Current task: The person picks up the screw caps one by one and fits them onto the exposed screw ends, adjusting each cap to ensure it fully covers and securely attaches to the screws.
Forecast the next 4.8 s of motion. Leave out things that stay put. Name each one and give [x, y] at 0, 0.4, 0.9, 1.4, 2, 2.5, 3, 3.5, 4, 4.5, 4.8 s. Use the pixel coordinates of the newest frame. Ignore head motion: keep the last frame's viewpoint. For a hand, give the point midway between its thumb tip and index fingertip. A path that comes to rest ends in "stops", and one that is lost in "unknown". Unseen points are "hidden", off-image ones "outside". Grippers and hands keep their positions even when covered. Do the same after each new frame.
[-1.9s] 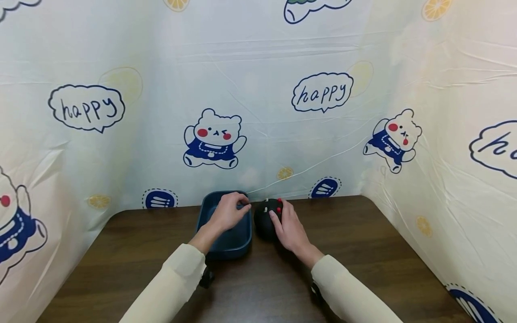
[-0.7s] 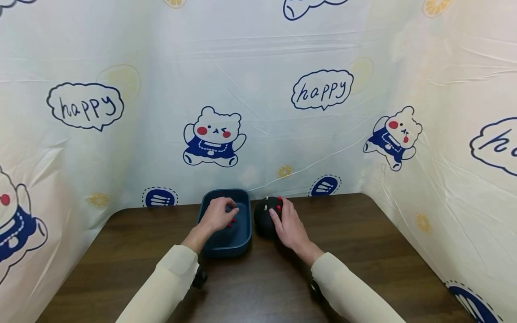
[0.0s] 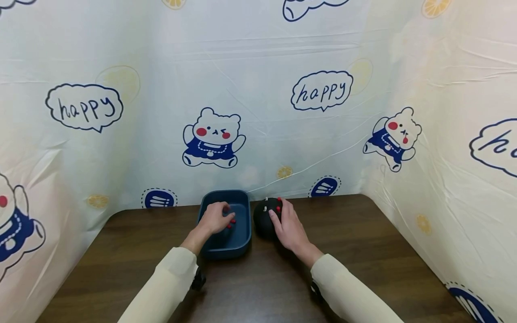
left hand: [225, 211] [224, 215] [222, 218] [222, 221] [220, 225] [219, 225] [220, 228] [221, 225] [223, 221] [225, 219] [228, 219]

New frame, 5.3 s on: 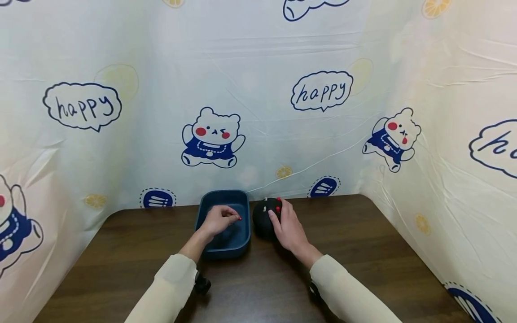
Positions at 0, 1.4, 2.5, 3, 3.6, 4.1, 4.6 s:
small red screw cap: [240, 218] [250, 204] [260, 199] [264, 198] stops
left hand: [230, 217] [241, 202] [252, 196] [255, 195] [257, 196] stops

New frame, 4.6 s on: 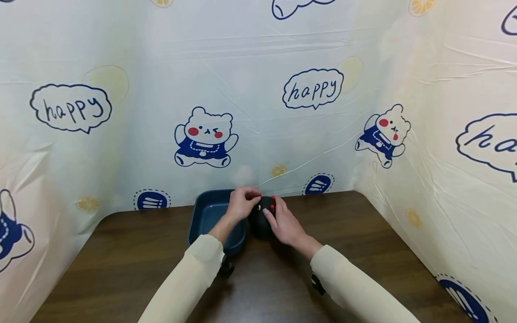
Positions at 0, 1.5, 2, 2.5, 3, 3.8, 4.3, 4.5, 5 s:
left hand: [254, 196] [231, 200] [224, 204] [220, 209] [220, 214] [219, 217] stops

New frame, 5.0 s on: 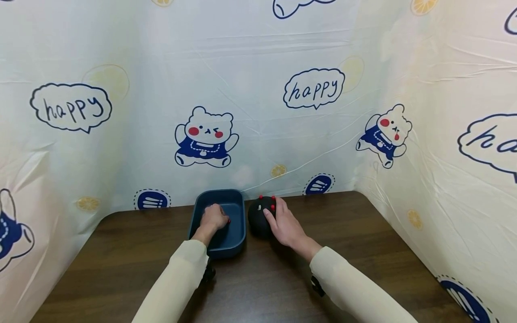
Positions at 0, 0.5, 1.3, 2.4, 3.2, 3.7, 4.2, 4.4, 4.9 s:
left hand: [217, 220] [219, 219] [221, 220] [223, 219] [225, 218] [225, 217] [226, 217] stops

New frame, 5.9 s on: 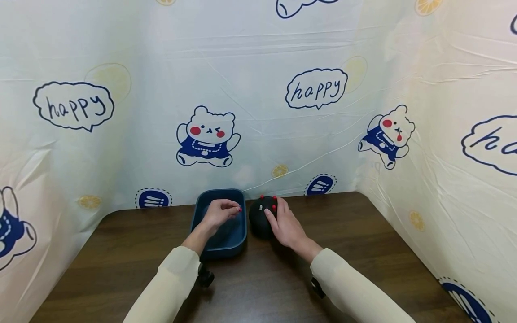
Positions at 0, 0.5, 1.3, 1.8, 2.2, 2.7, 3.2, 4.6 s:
small red screw cap: [240, 212] [243, 209] [248, 203] [251, 202] [256, 201] [260, 201] stops
left hand: [231, 207] [236, 203] [240, 200] [244, 199] [248, 200] [252, 201] [253, 201] [255, 203]

